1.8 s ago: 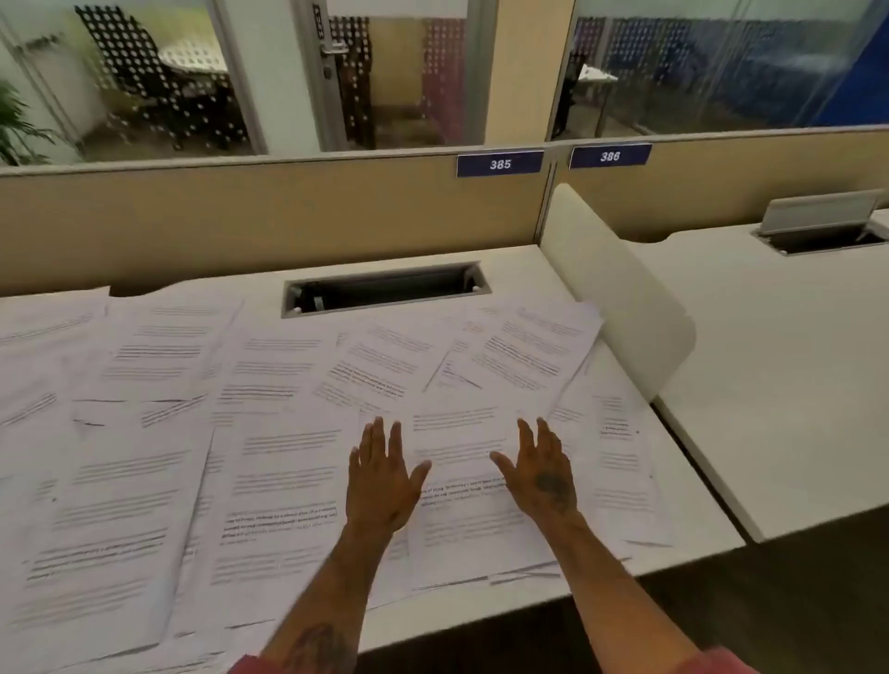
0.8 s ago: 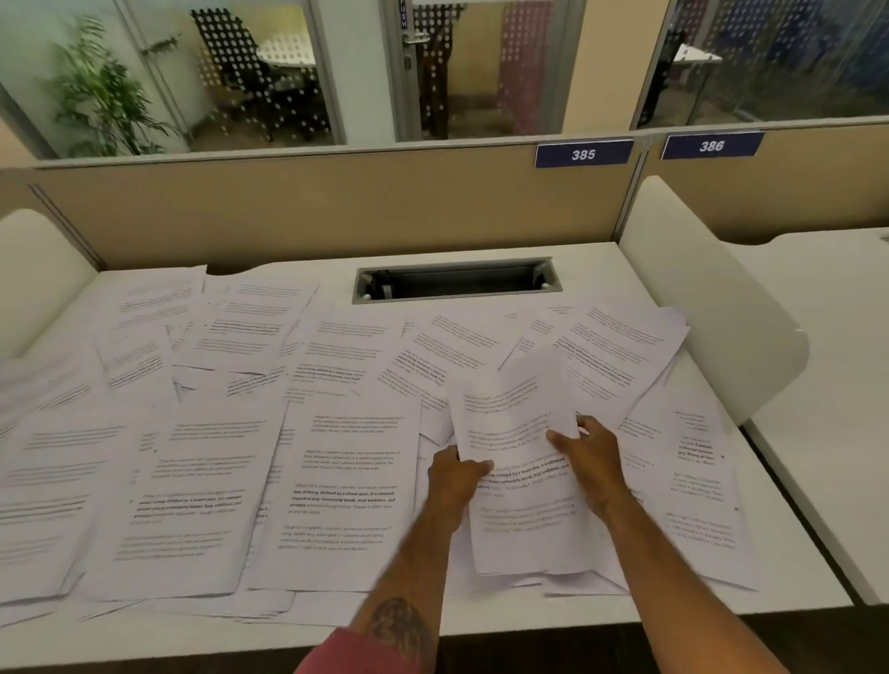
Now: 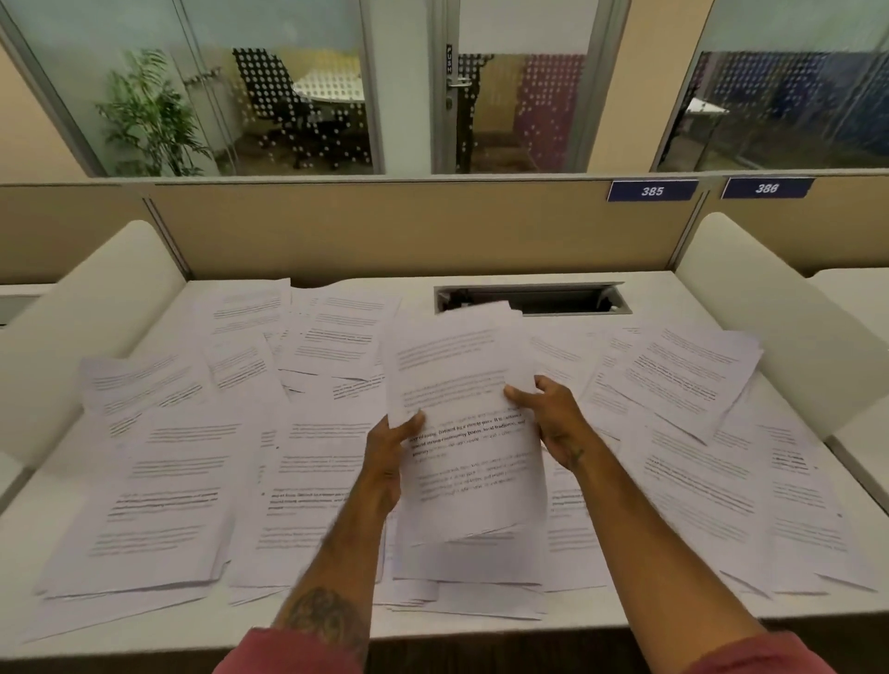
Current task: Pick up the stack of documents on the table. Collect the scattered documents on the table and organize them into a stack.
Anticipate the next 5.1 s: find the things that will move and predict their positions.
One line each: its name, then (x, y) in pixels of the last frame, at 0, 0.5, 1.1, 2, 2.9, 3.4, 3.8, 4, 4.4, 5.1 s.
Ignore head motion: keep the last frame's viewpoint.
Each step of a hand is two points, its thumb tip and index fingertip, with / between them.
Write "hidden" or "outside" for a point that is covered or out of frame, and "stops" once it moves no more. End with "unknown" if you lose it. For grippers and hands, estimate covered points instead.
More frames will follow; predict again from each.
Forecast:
stack of printed documents: (465, 424) (469, 486) (467, 416) (477, 350) (476, 312) (537, 308) (578, 307) (584, 306) (579, 303) (579, 334)
printed sheet: (560, 354) (560, 354) (560, 354) (560, 354) (541, 370) (662, 367) (683, 376) (681, 376) (680, 369) (684, 472)
left hand: (430, 417)/(429, 408) (444, 476)/(408, 462) (427, 403)/(426, 391) (431, 367)/(431, 356) (441, 324)/(440, 317) (499, 317)/(500, 313) (543, 313)/(542, 310) (551, 312)/(550, 310) (544, 309)/(544, 307) (538, 339)/(544, 335)
right hand: (502, 391)/(506, 381) (499, 474)/(530, 461) (502, 401)/(507, 390) (531, 337)/(520, 356) (550, 379)/(561, 376) (685, 378)/(696, 378) (705, 387)/(731, 400) (699, 392)/(738, 400) (712, 372)/(726, 377) (724, 482)/(750, 489)

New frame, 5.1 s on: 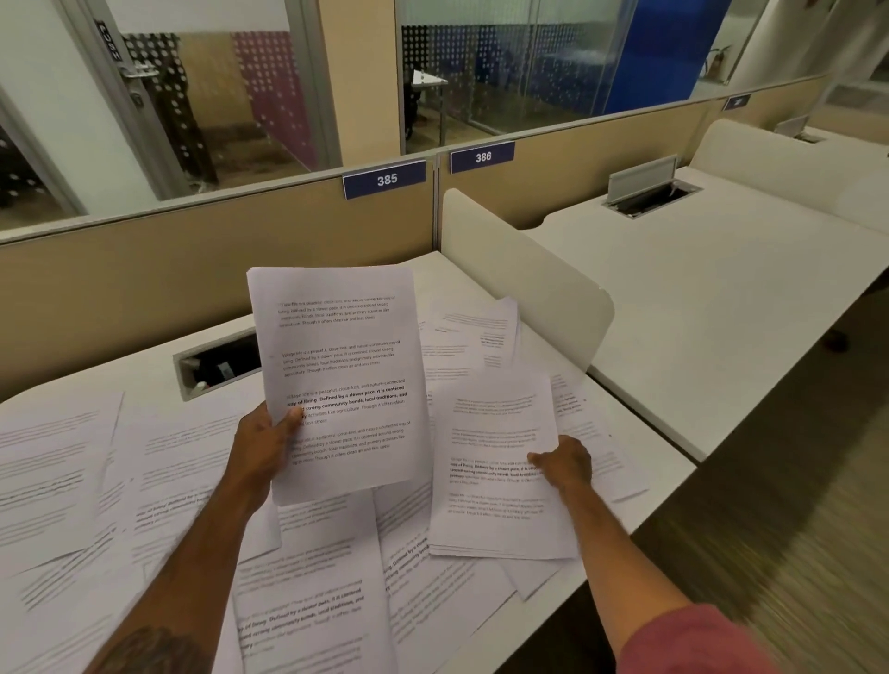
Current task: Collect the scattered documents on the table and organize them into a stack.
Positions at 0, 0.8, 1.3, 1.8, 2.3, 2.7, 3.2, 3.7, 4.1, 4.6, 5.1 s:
stack of printed documents: (342, 382) (305, 392) (290, 371) (348, 391) (354, 356) (354, 352) (354, 355) (327, 358) (247, 360) (255, 369) (249, 351)
printed sheet: (497, 463) (490, 413) (370, 365) hidden hidden hidden hidden hidden hidden hidden hidden
printed sheet: (492, 483) (492, 483) (492, 483) (492, 483) (493, 477) (506, 450) (546, 444) (550, 369) (428, 306) hidden hidden
left hand: (298, 405)/(303, 397) (255, 416)/(250, 398) (258, 389)/(250, 372) (301, 391)/(292, 376) (316, 381)/(308, 373) (321, 376)/(313, 367) (323, 378)/(313, 368) (292, 384)/(281, 372) (227, 388)/(215, 376) (108, 380)/(192, 379) (207, 377)/(194, 361)
right hand: (530, 458)/(551, 450) (523, 391)/(529, 374) (423, 331)/(415, 323) (404, 348)/(417, 327) (500, 459)/(548, 438) (527, 431)/(538, 422) (569, 433)/(593, 410) (557, 332)/(557, 322) (469, 280)/(455, 271) (312, 335)/(330, 299) (387, 329)/(399, 329)

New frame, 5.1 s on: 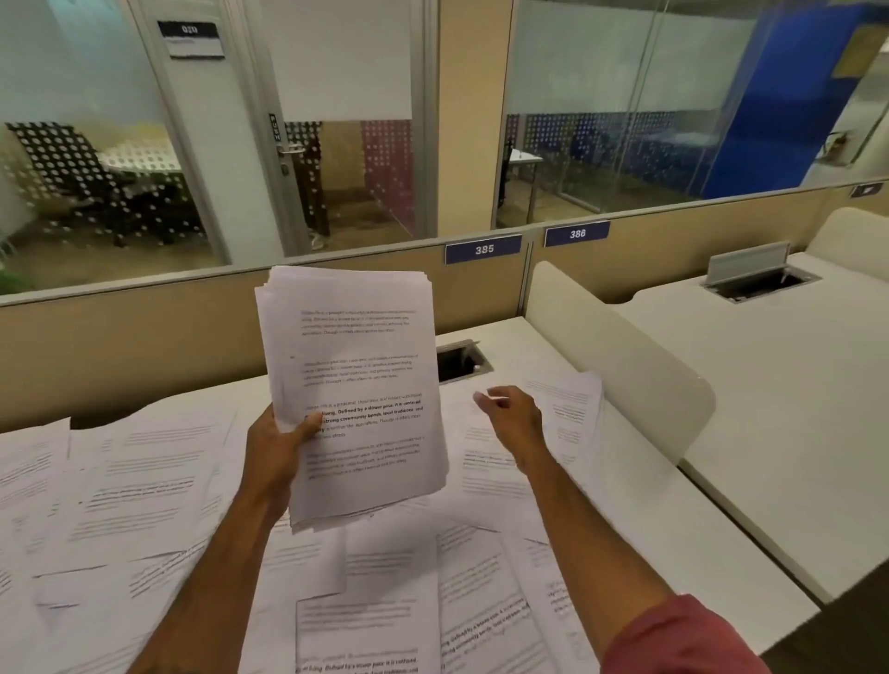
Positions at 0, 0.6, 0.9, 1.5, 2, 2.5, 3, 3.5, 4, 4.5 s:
stack of printed documents: (357, 396) (349, 382) (339, 380) (377, 397) (392, 424) (379, 440) (286, 429) (302, 459) (316, 522) (323, 551)
printed sheet: (493, 466) (497, 454) (477, 450) (586, 501) (582, 579) (575, 534) (468, 394) hidden hidden hidden
left hand: (321, 414)/(313, 398) (321, 402)/(315, 387) (312, 400)/(303, 384) (345, 424)/(338, 403) (360, 454)/(352, 430) (339, 475)/(329, 452) (262, 459)/(249, 438) (144, 467)/(227, 448) (271, 535)/(251, 506) (211, 477)/(220, 499)
right hand: (477, 392)/(487, 393) (515, 467)/(552, 455) (510, 444)/(519, 435) (619, 504)/(623, 495) (605, 562)/(637, 530) (598, 522)/(588, 497) (517, 381)/(495, 366) (364, 418)/(377, 378) (355, 492)/(364, 455) (365, 422)/(366, 446)

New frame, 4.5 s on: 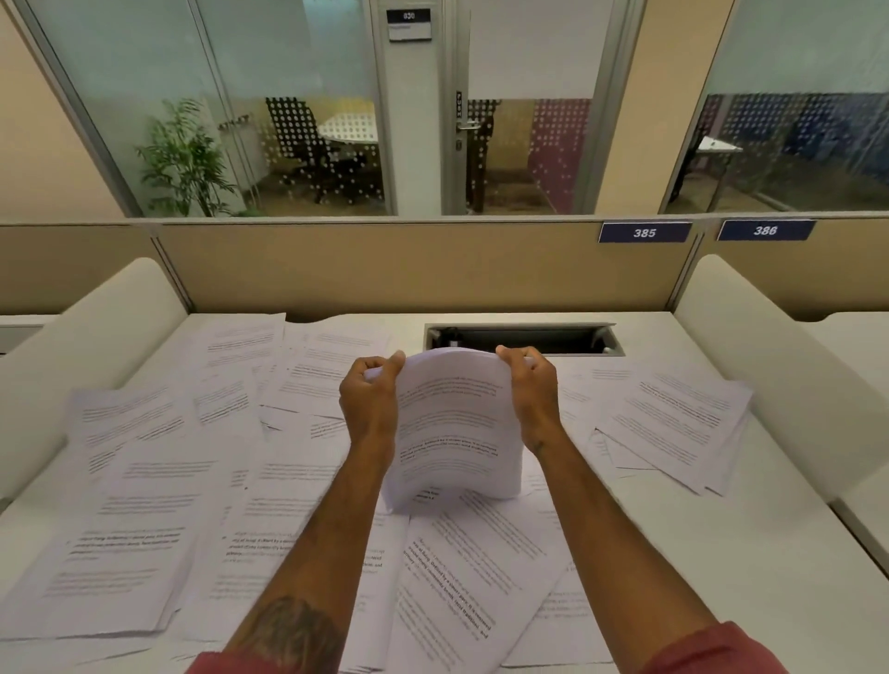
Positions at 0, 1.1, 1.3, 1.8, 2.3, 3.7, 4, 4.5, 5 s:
stack of printed documents: (453, 431) (520, 358) (575, 337) (598, 311) (583, 301) (538, 296) (525, 286) (549, 294) (526, 288)
printed sheet: (674, 421) (674, 421) (674, 421) (682, 425) (667, 420) (691, 336) (632, 284) hidden hidden
printed sheet: hidden hidden hidden hidden hidden (720, 355) (720, 355) (720, 355) (652, 399)
left hand: (391, 351)/(392, 369) (477, 375)/(478, 365) (529, 351)/(532, 344) (563, 329)/(565, 321) (550, 319)/(550, 314) (511, 311)/(506, 305) (518, 301)/(512, 297) (512, 295)/(506, 298) (497, 316)/(492, 306)
right hand: (503, 345)/(499, 366) (560, 363)/(565, 356) (640, 333)/(634, 342) (673, 424)/(718, 434) (703, 427)/(716, 431) (734, 334)/(741, 328) (681, 281)/(672, 278) (583, 296)/(590, 287) (651, 396)/(680, 397)

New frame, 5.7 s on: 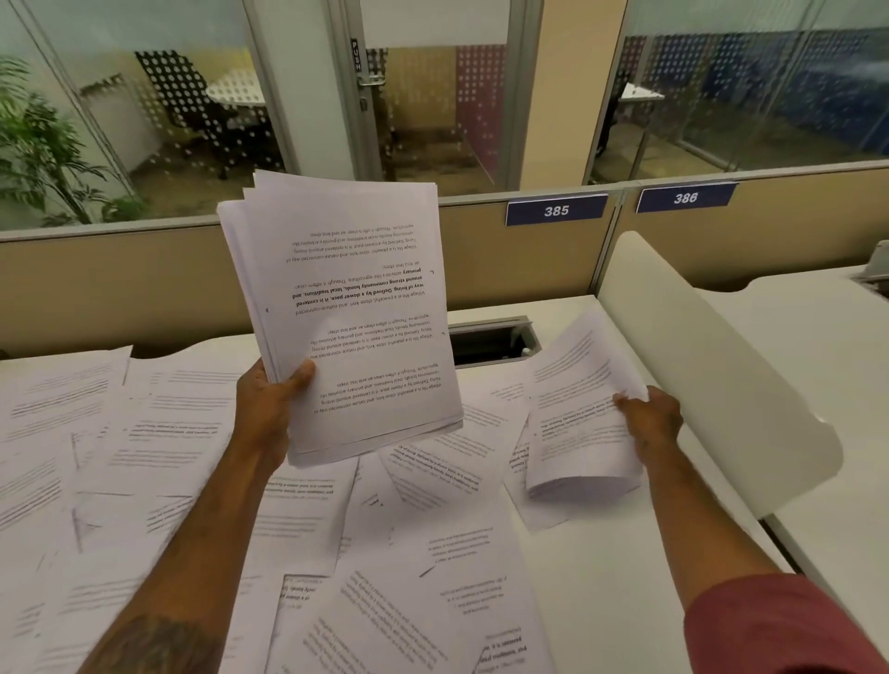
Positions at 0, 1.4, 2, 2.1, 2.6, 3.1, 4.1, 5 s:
stack of printed documents: (350, 317) (310, 339) (147, 442) (127, 453) (107, 475) (52, 450) (206, 510) (254, 541)
printed sheet: (583, 410) (569, 431) outside outside outside outside hidden hidden
left hand: (313, 364)/(304, 345) (268, 391)/(259, 370) (85, 502)/(77, 475) (66, 515)/(60, 489) (41, 536)/(34, 514) outside (133, 571)/(142, 528) (201, 555)/(185, 517)
right hand: (614, 400)/(625, 398) (612, 417)/(634, 408) (429, 672)/(451, 658) outside outside (435, 592)/(465, 530) (263, 546)/(278, 506) (296, 535)/(323, 502)

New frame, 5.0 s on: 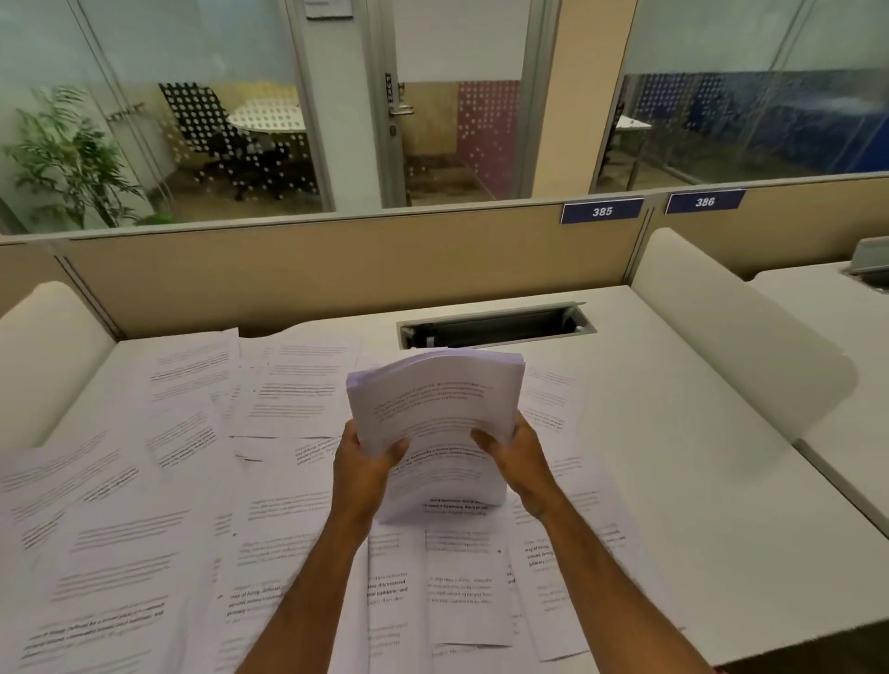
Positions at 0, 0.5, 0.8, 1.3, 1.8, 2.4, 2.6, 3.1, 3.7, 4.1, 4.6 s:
stack of printed documents: (439, 434) (465, 390) (421, 375) (384, 362) (384, 331) (349, 330) (321, 328) (241, 324) (203, 311) (205, 327) (211, 326)
printed sheet: (583, 556) (583, 556) (574, 557) (609, 471) (546, 392) (533, 376) (516, 328) (419, 358) (358, 298) (389, 400) (378, 356)
left hand: (409, 439)/(385, 418) (427, 416)/(426, 406) (385, 405)/(386, 394) (349, 392)/(349, 382) (357, 359)/(355, 349) (325, 360)/(321, 349) (295, 358)/(292, 345) (216, 357)/(212, 342) (189, 351)/(184, 334) (185, 364)/(183, 347) (180, 359)/(177, 345)
right hand: (471, 428)/(481, 410) (530, 396)/(534, 392) (586, 551)/(640, 531) (658, 474)/(673, 468) (571, 407)/(587, 414) (561, 396)/(574, 395) (547, 336)/(559, 332) (454, 375)/(465, 370) (414, 309)/(416, 305) (421, 414)/(450, 405) (420, 359)/(428, 347)

